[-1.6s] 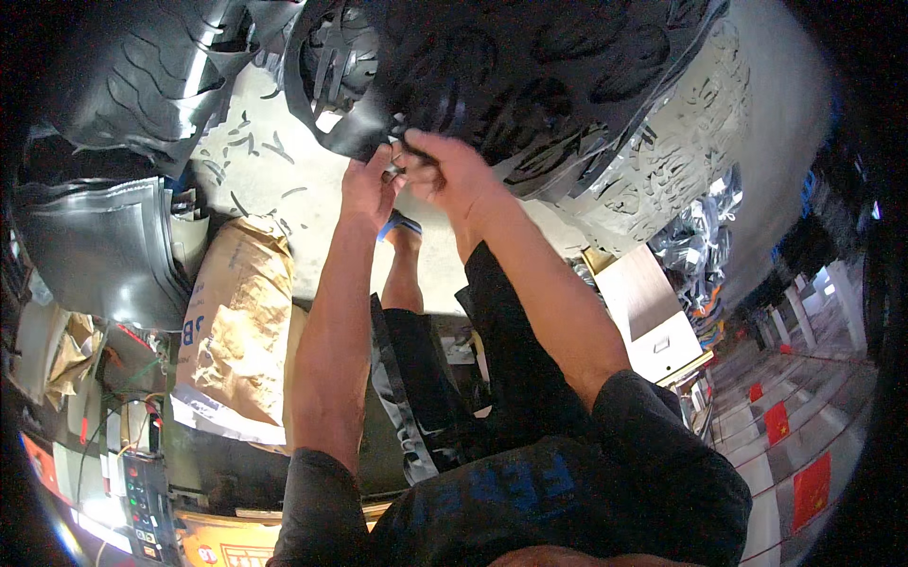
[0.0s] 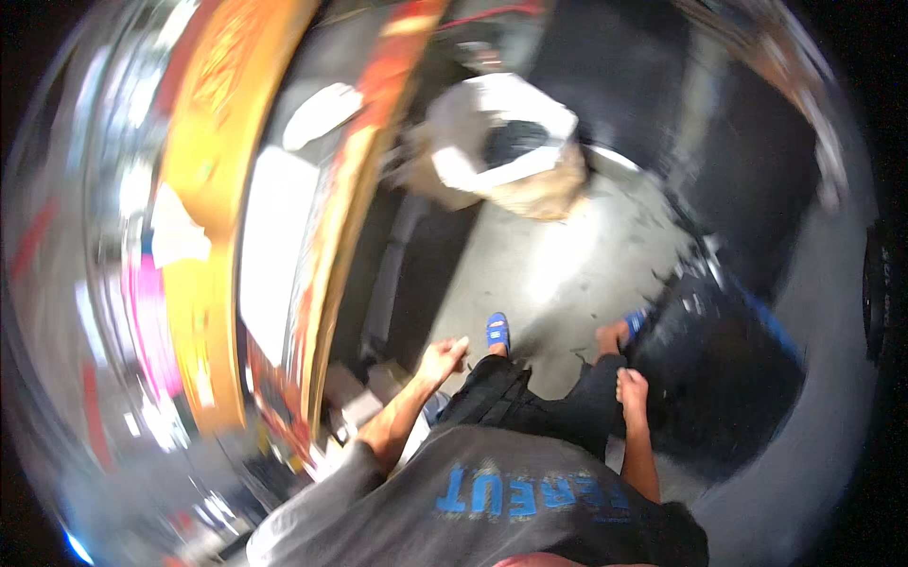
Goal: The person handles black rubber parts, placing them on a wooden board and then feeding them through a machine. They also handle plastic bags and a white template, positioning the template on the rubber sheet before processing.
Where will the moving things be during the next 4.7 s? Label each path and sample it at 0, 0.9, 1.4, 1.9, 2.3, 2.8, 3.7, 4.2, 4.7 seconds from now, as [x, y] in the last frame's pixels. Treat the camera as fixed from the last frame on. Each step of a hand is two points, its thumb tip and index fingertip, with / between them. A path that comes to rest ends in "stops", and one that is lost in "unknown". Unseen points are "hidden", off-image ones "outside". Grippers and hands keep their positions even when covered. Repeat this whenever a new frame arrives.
stack of black cut-out rubber pieces: hidden [242, 411] [242, 411] [242, 411] [242, 411] [242, 411] [242, 411] [270, 405] [261, 403]
left hand: [465, 342]/[464, 356] [200, 291]/[199, 285] [176, 147]/[178, 140] [186, 118]/[184, 116] [185, 124]/[178, 121] [107, 305]/[82, 271] [269, 419]/[270, 419] [290, 402]/[299, 411] [282, 406]/[299, 405]
right hand: [621, 368]/[619, 375] [515, 355]/[514, 361] [568, 449]/[565, 453] [522, 377]/[519, 378] [489, 380]/[486, 382] [546, 368]/[543, 372] [361, 360]/[370, 363] [292, 393]/[299, 389] [287, 392]/[300, 392]

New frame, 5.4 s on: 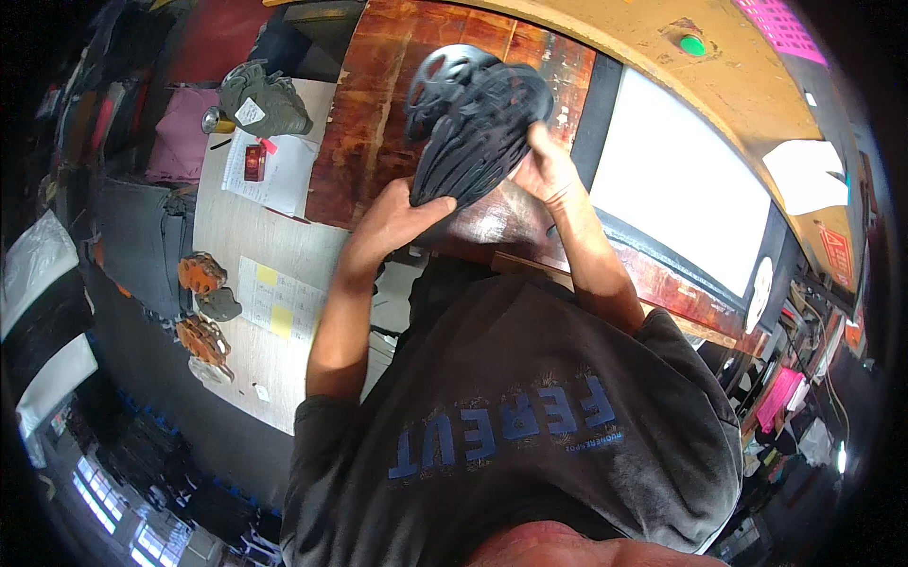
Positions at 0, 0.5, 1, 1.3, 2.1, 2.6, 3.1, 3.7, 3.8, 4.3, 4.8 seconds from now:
stack of black cut-out rubber pieces: [472, 128] [491, 148] [499, 159] [485, 144] [471, 140] [468, 167] [472, 168] [468, 160] stops
left hand: [450, 204]/[451, 186] [468, 204]/[458, 169] [455, 190]/[450, 156] [455, 187]/[443, 148] [444, 187]/[424, 160] [461, 159]/[493, 169] [473, 183]/[494, 188] [455, 201]/[482, 185] [464, 203]/[485, 187] [461, 205]/[478, 187] [471, 192]/[481, 182]
right hand: [535, 124]/[497, 108] [558, 100]/[513, 99] [565, 99]/[531, 98] [541, 74]/[513, 82] [512, 72]/[489, 84] [535, 162]/[544, 142] [499, 223]/[502, 194] [525, 174]/[512, 150] [507, 192]/[496, 169] [515, 188]/[497, 162] [503, 218]/[488, 177]

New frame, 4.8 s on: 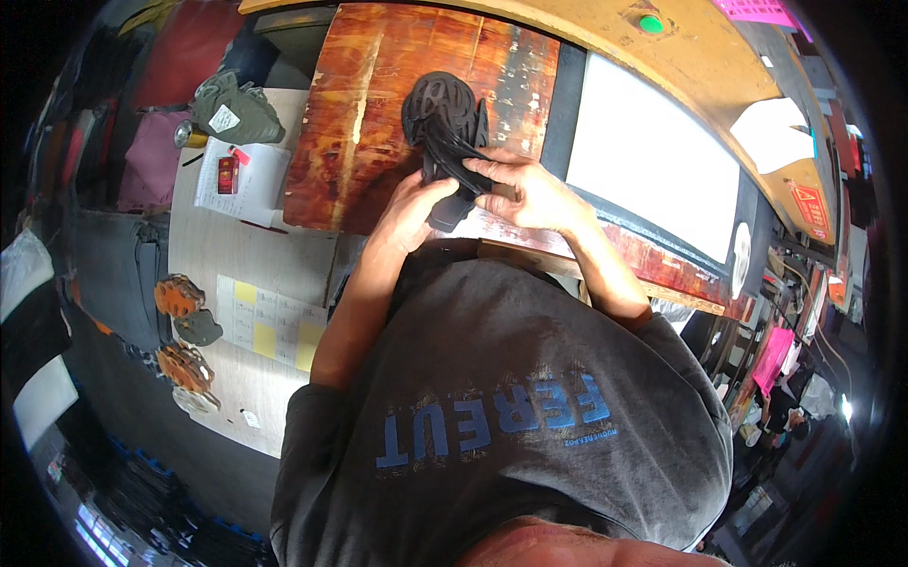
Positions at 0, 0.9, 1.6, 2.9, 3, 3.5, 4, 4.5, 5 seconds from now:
stack of black cut-out rubber pieces: [448, 145] [448, 130] [452, 128] [459, 183] [464, 195] [426, 147] [448, 122] [458, 154] [437, 155]
left hand: [452, 180]/[461, 170] [443, 162]/[463, 162] [447, 171]/[465, 163] [443, 203]/[456, 187] [445, 229]/[461, 201] [455, 172]/[450, 136] [433, 173]/[423, 145] [426, 199]/[415, 156] [420, 190]/[410, 166]
right hand: [487, 201]/[469, 162] [508, 166]/[489, 143] [507, 170]/[491, 146] [512, 150]/[474, 157] [520, 138]/[474, 140] [437, 188]/[425, 107] [485, 112]/[472, 95] [506, 122]/[481, 118] [484, 106]/[464, 107]

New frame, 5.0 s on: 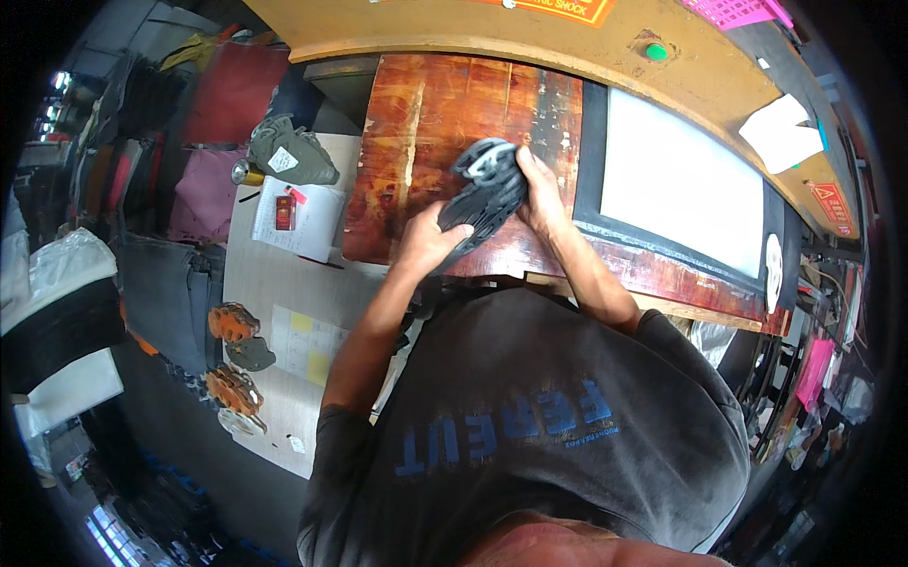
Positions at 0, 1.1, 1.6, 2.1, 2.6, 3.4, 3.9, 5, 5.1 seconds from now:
stack of black cut-out rubber pieces: [482, 196] [446, 175] [459, 187] hidden hidden hidden hidden hidden hidden
left hand: [469, 228]/[459, 207] [467, 231]/[421, 182] [462, 237]/[437, 196] outside outside [701, 550]/[683, 560] [709, 524]/[705, 514] [702, 455]/[699, 464] [702, 454]/[699, 462]
right hand: [521, 148]/[503, 150] [551, 219]/[546, 213] [570, 300]/[563, 293] [588, 369]/[584, 364] [495, 417]/[494, 417] [505, 398]/[499, 399] [548, 383]/[545, 379] [574, 412]/[567, 411] [578, 414]/[571, 414]

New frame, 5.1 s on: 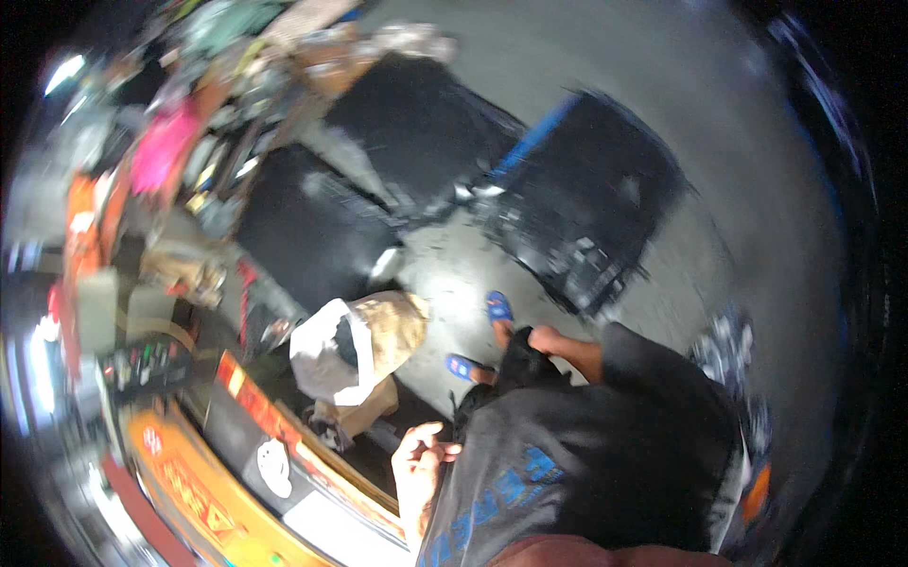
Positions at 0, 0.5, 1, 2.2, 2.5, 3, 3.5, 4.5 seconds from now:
large black rubber sheet: [312, 230] [312, 230] [312, 230] [312, 230] [312, 230] [319, 254] [232, 252] [373, 220]
left hand: [435, 447]/[438, 425] outside unknown
right hand: [533, 349]/[539, 349] [527, 334]/[532, 334] [535, 344]/[535, 344] [505, 268]/[505, 270] [415, 232]/[419, 232] [372, 232]/[388, 227] [265, 201]/[277, 207] [400, 151]/[392, 152]

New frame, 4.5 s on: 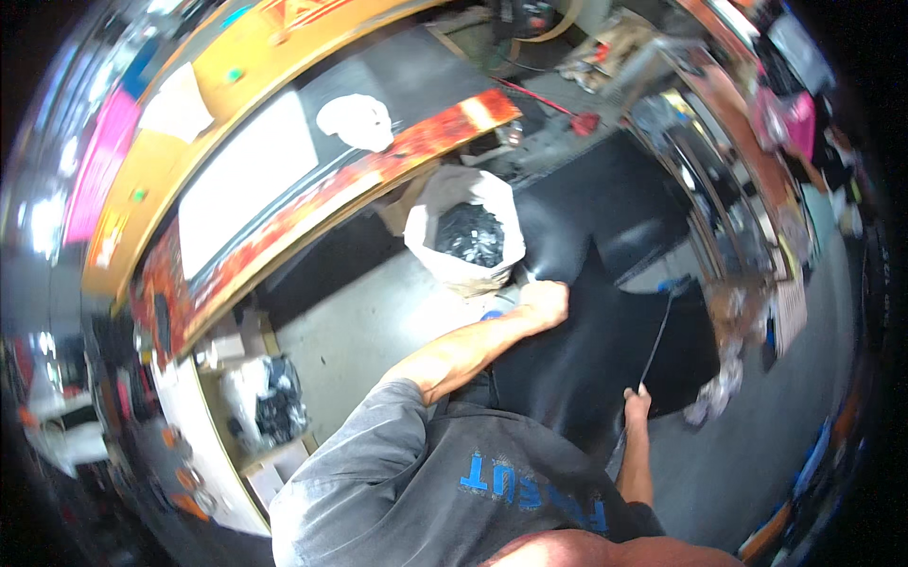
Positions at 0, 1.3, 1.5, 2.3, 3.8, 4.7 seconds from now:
stack of black cut-out rubber pieces: [160, 323] [160, 323] [160, 323] [167, 312] [203, 484] [198, 476]
large black rubber sheet: [582, 354] [247, 271] [246, 221] [224, 201] stops
left hand: [559, 294]/[556, 296] [221, 347]/[225, 337] [198, 278]/[203, 273] [189, 336]/[172, 325] [228, 490]/[222, 493] [108, 442]/[103, 438]
right hand: [627, 389]/[630, 376] [349, 198]/[352, 184] [333, 133]/[354, 121] [202, 269]/[204, 267] [213, 392]/[214, 394] [217, 415]/[219, 413]

